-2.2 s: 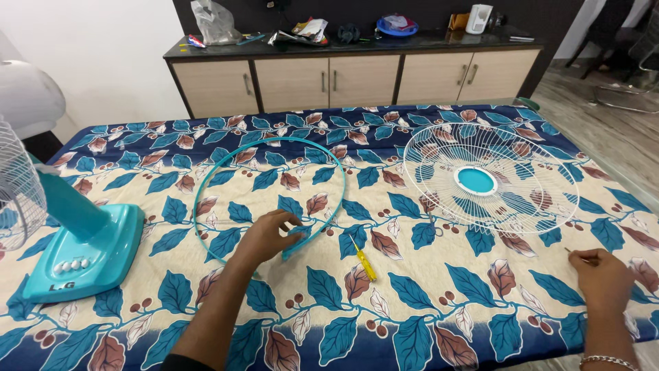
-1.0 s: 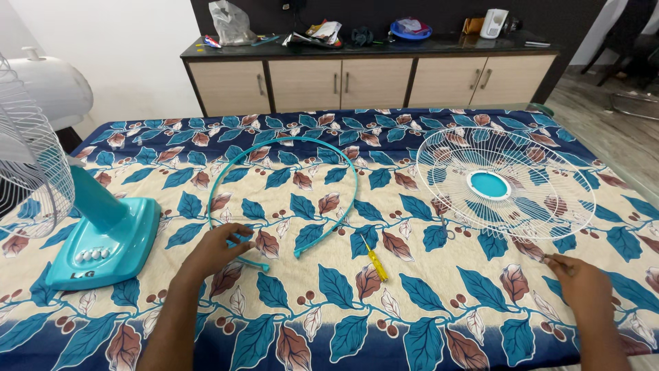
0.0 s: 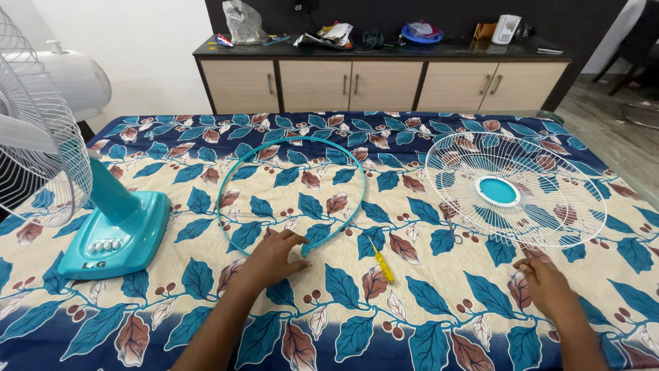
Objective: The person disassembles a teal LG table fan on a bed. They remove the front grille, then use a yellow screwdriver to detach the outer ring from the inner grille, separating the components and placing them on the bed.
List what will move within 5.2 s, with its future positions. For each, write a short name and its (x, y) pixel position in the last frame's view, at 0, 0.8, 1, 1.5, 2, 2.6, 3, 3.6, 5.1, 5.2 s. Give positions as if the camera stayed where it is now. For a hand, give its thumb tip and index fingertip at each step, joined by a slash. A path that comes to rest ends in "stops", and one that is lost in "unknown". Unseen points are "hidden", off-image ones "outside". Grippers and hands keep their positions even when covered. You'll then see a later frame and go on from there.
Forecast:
teal plastic rim ring: (299, 138) (296, 138) (294, 140) (332, 86) (483, 54) (498, 137) (477, 141) stops
white wire front grille: (507, 190) (507, 190) (507, 190) (507, 190) (507, 190) (507, 190) (507, 190) (509, 186) (298, 221) (298, 221)
round teal centre cap: (497, 191) (497, 191) (497, 191) (497, 191) (497, 191) (497, 191) (497, 191) (501, 189) (297, 221) (296, 219)
left hand: (306, 267)/(306, 242) (243, 271)/(236, 258) (241, 269)/(233, 256) (272, 232)/(265, 224) (364, 199)/(363, 187) (393, 227)/(396, 196) (377, 213)/(375, 194) (329, 203)/(322, 188) (213, 240)/(208, 229) (212, 242)/(209, 230)
right hand: (526, 267)/(521, 264) (337, 254)/(335, 241) (326, 245)/(327, 226) (390, 204)/(377, 195) (606, 215)/(586, 198) (627, 257)/(624, 238) (499, 259)/(506, 233) (506, 234)/(507, 226) (350, 291)/(344, 272) (349, 290)/(346, 267)

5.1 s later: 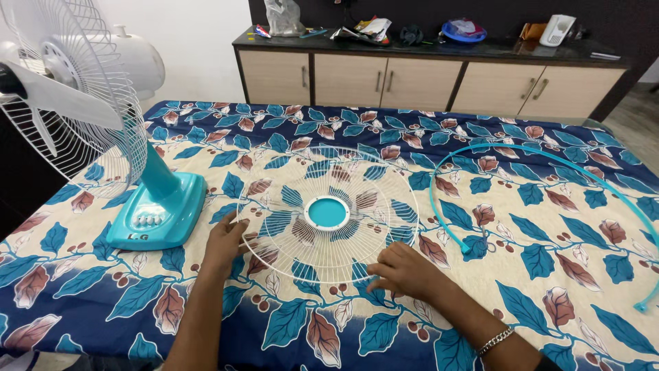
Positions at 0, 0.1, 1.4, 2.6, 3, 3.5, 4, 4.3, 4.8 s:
white wire front grille: (328, 213) (328, 212) (317, 226) (333, 231) stops
yellow screwdriver: (401, 259) (401, 259) (401, 259) (341, 203) (326, 222) (328, 222) (324, 220) (320, 230) (319, 228)
round teal centre cap: (327, 212) (327, 210) (317, 222) (332, 228) stops
left hand: (245, 223)/(240, 213) (244, 226)/(241, 214) (233, 213)/(241, 213) (305, 236)/(310, 214) (312, 240)/(318, 233) (315, 237)/(322, 233) (319, 236)/(322, 234) stops
right hand: (375, 287)/(371, 268) (375, 285)/(373, 262) (398, 271)/(411, 260) (341, 202)/(343, 194) (330, 227)/(329, 207) (331, 229)/(324, 200) (318, 230)/(314, 201) (318, 224)/(308, 209) (315, 222)/(303, 201)

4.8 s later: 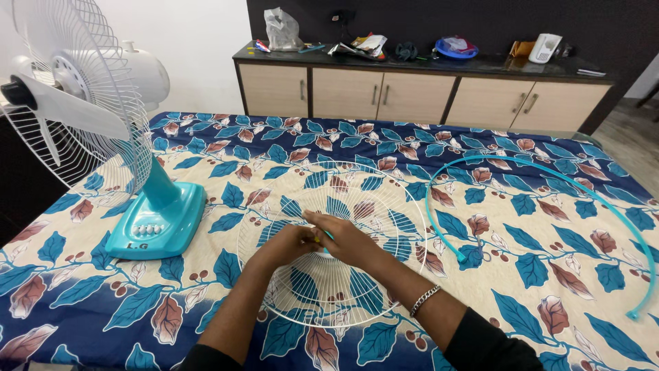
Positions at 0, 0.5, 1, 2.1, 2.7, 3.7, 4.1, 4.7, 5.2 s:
yellow screwdriver: (318, 238) (323, 238) (323, 235) (325, 233) (322, 237) (332, 234) (344, 224) (351, 216) (374, 221)
right hand: (315, 232)/(303, 211) (324, 236)/(315, 220) (324, 233)/(317, 215) (323, 238)/(320, 221) (321, 239)/(318, 223) (319, 242)/(325, 216) (330, 222)/(328, 222) (339, 214)/(338, 217) (360, 223)/(361, 224)

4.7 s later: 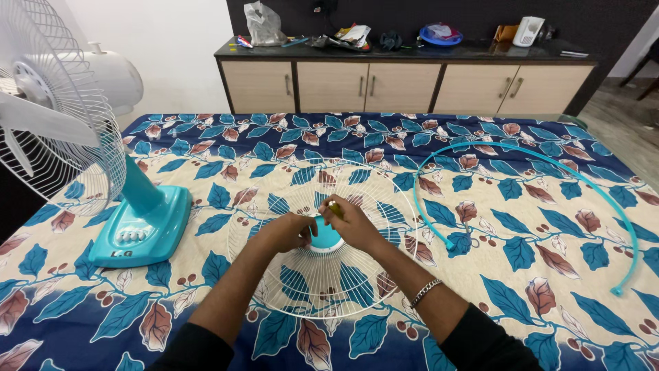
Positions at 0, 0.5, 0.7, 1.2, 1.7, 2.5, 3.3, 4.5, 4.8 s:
white wire front grille: (323, 236) (321, 236) (321, 235) (321, 235) (321, 235) (319, 234) (277, 168) (269, 171) (269, 171)
yellow screwdriver: (335, 210) (358, 214) (363, 218) (358, 233) (355, 234) (422, 185) (428, 233) (390, 228) (374, 230)
left hand: (306, 247)/(313, 235) (306, 246)/(312, 234) (311, 242)/(316, 232) (327, 231)/(337, 220) (320, 216)/(324, 198) (237, 219)/(243, 224) (223, 204)/(205, 206) (335, 261)/(304, 219) (338, 256)/(307, 213)
right hand: (322, 209)/(322, 212) (343, 217)/(345, 217) (349, 221)/(350, 221) (349, 238)/(351, 232) (352, 240)/(348, 231) (407, 177)/(405, 179) (421, 247)/(424, 234) (387, 235)/(389, 231) (370, 235)/(373, 230)

